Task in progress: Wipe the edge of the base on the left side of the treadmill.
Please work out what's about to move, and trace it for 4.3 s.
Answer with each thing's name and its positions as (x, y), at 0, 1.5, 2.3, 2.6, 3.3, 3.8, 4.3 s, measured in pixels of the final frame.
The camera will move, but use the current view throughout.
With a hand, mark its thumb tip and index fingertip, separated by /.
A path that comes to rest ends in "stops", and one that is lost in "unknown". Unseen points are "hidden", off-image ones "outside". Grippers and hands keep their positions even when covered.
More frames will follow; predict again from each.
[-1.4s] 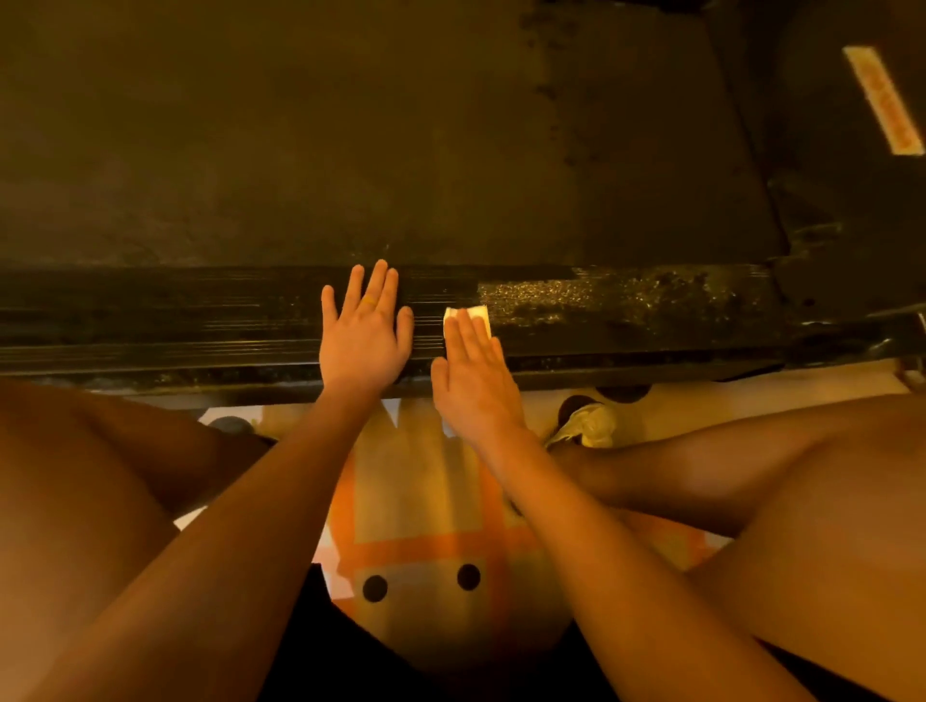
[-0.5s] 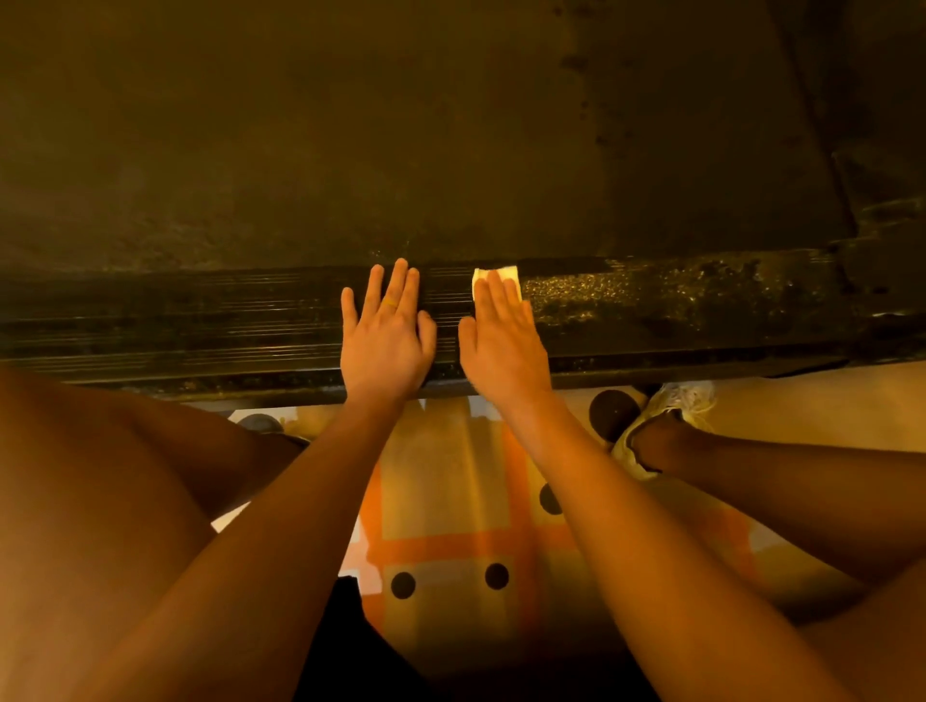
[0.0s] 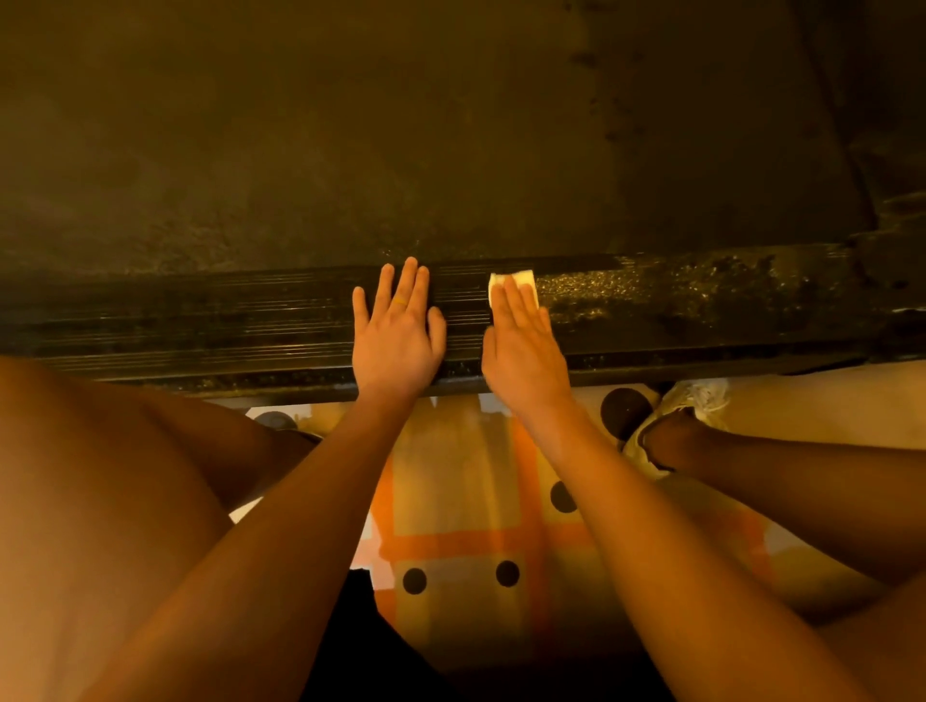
folded white wipe: (514, 287) (536, 320) (539, 272) (544, 312) (549, 285) (554, 276) (556, 268)
right hand: (495, 328)/(506, 280) (505, 357)/(529, 303) (512, 296)/(530, 262) (520, 341)/(537, 300) (525, 314)/(537, 272) (525, 309)/(543, 264) (521, 300)/(547, 259)

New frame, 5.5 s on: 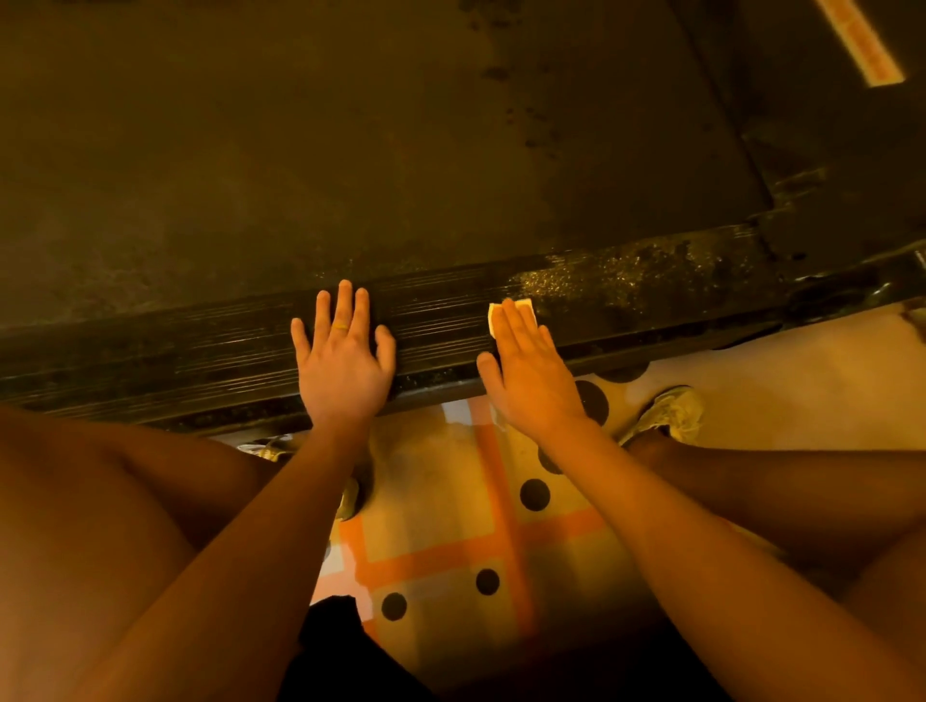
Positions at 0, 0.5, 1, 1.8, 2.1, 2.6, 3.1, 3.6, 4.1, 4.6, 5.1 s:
folded white wipe: (512, 316) (521, 321) (529, 312) (534, 279) (537, 268) (548, 265) (553, 253) (579, 250) (609, 250) (648, 243) (662, 240)
left hand: (378, 326)/(356, 292) (444, 314)/(422, 275) stops
right hand: (486, 345)/(501, 299) (499, 356)/(511, 308) (503, 353)/(519, 304) (505, 315)/(525, 270) (509, 301)/(527, 258) (516, 292)/(538, 252) (523, 278)/(543, 242) (590, 260)/(575, 236) (622, 255)/(603, 240) (658, 247)/(640, 231) (681, 246)/(664, 226)

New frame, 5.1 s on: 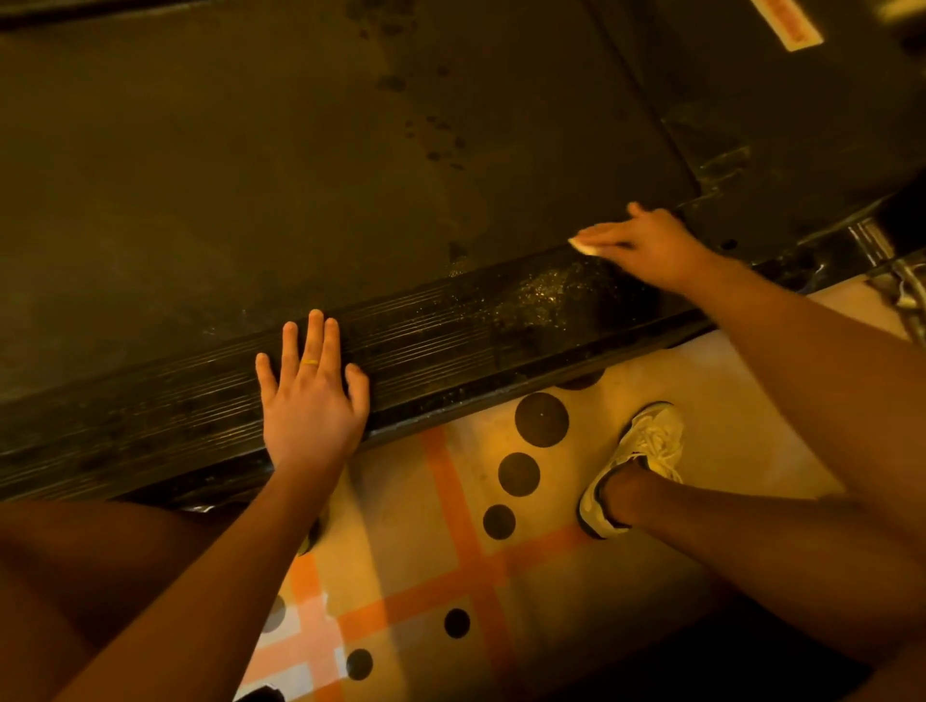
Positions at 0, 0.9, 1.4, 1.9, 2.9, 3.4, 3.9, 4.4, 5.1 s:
folded white wipe: (584, 245) (599, 241) (488, 334) (570, 330) (497, 340) (490, 288) (489, 283) (495, 280) (514, 284)
left hand: (349, 364)/(323, 323) (349, 365)/(325, 323) (348, 364)/(324, 324) (349, 363)/(324, 323) (349, 363)/(325, 322) (377, 363)/(345, 330) (406, 334)/(367, 304) stops
right hand: (603, 249)/(584, 229) (623, 250)/(601, 232) (491, 367)/(479, 319) (614, 367)/(562, 316) (469, 372)/(488, 323) (456, 317)/(482, 275) (472, 319)/(479, 275) (476, 319)/(486, 270) (491, 326)/(503, 274)

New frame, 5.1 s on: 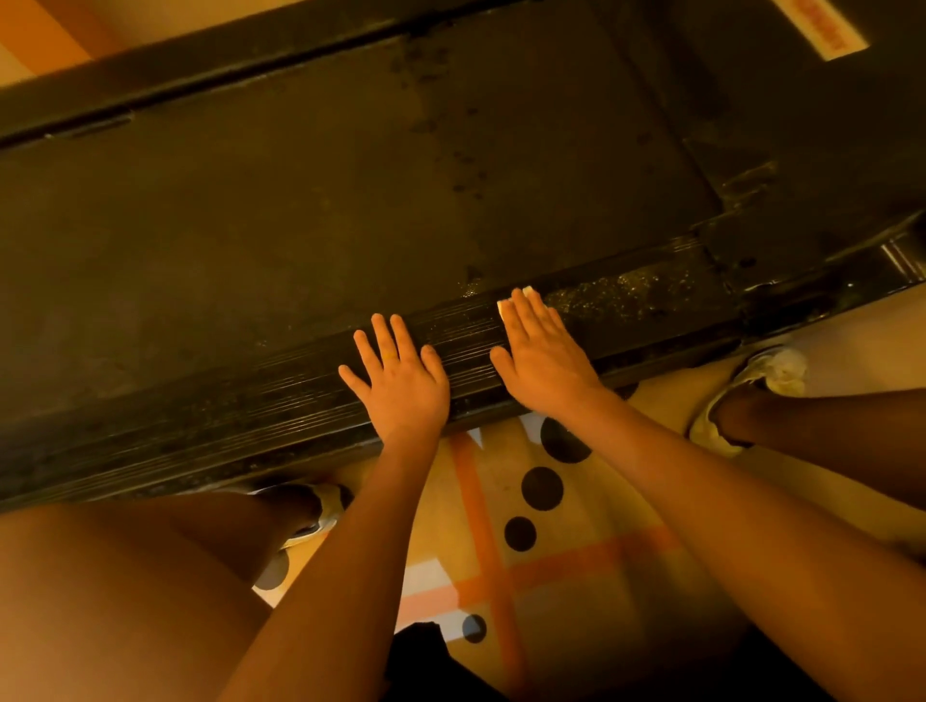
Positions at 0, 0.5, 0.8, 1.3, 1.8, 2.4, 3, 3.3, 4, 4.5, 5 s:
folded white wipe: (519, 304) (534, 319) (535, 283) (552, 288) (563, 314) (577, 286) (588, 309) (593, 320) (615, 277) (643, 263) (665, 260)
left hand: (422, 347)/(390, 320) (423, 349)/(392, 322) (424, 349)/(393, 323) (423, 348)/(392, 322) (423, 348)/(392, 322) (424, 348)/(393, 322) (423, 348)/(392, 322) (424, 348)/(393, 322) (522, 333)/(499, 295) stops
right hand: (496, 342)/(510, 294) (507, 359)/(525, 309) (508, 320)/(528, 276) (525, 323)/(545, 280) (534, 353)/(555, 305) (536, 316)/(563, 276) (568, 346)/(580, 300) (569, 361)/(585, 312) (587, 305)/(603, 268) (614, 293)/(630, 258) (637, 290)/(653, 252)

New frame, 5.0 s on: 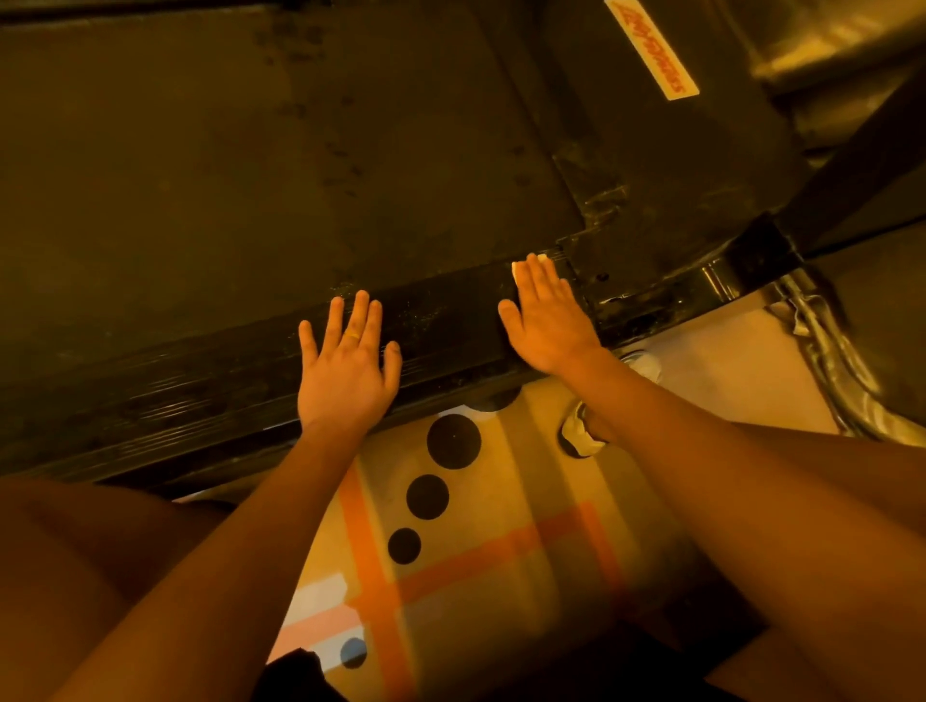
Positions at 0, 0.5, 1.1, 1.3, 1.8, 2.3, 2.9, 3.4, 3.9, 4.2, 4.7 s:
folded white wipe: (532, 271) (547, 267) (544, 286) (493, 318) (526, 311) (624, 273) (628, 236) (589, 158) (597, 167) (614, 222) (602, 197)
left hand: (391, 340)/(370, 302) (392, 340)/(370, 302) (391, 341)/(370, 304) (391, 340)/(370, 304) (393, 340)/(372, 302) (439, 325)/(420, 289) stops
right hand: (506, 300)/(523, 262) (521, 293)/(537, 258) (522, 311)/(534, 274) (478, 355)/(484, 311) (541, 337)/(513, 305) (581, 304)/(594, 271) (590, 263)/(618, 229) (558, 192)/(573, 158) (577, 198)/(587, 170) (580, 242)/(597, 219) (582, 218)/(590, 194)

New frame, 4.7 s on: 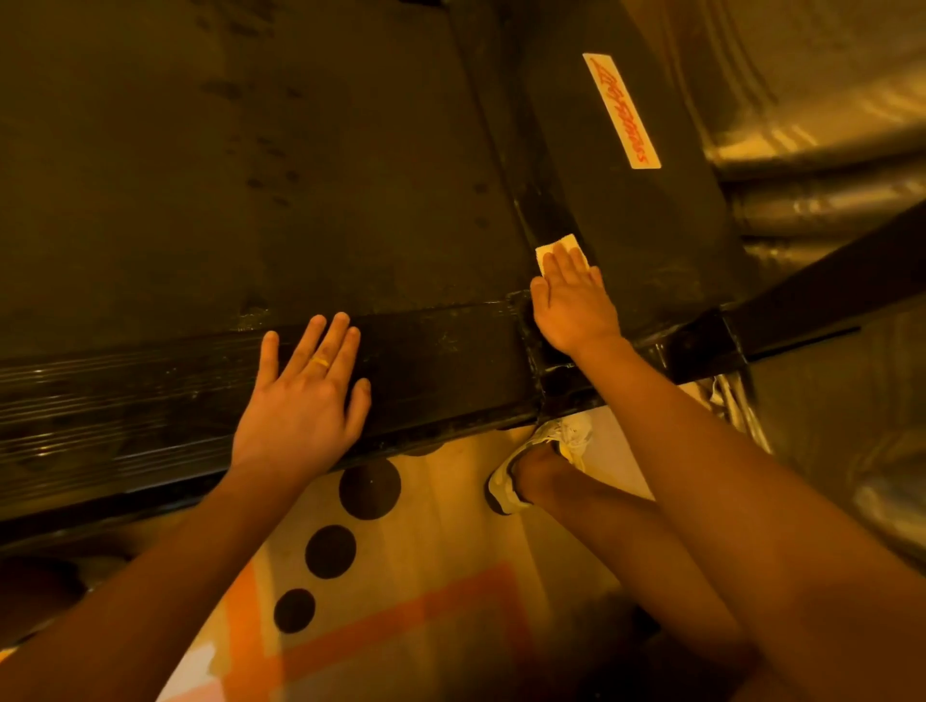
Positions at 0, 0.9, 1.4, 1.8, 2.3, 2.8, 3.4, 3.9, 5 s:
folded white wipe: (560, 255) (598, 308) (585, 333) (563, 378) (490, 392) (498, 399) (467, 416) (424, 423) (388, 432)
left hand: (363, 380)/(348, 331) (365, 379)/(349, 330) (363, 379)/(349, 331) (332, 416)/(333, 359) (257, 443)/(261, 381) (222, 465)/(252, 398) (212, 466)/(241, 401) (213, 465)/(238, 403) (48, 494)/(89, 413)
right hand: (538, 274)/(549, 248) (556, 323)/(594, 299) (547, 351)/(579, 316) (519, 390)/(564, 364) (438, 396)/(489, 385) (453, 393)/(505, 392) (410, 405)/(482, 412) (374, 423)/(432, 416) (338, 448)/(390, 424)

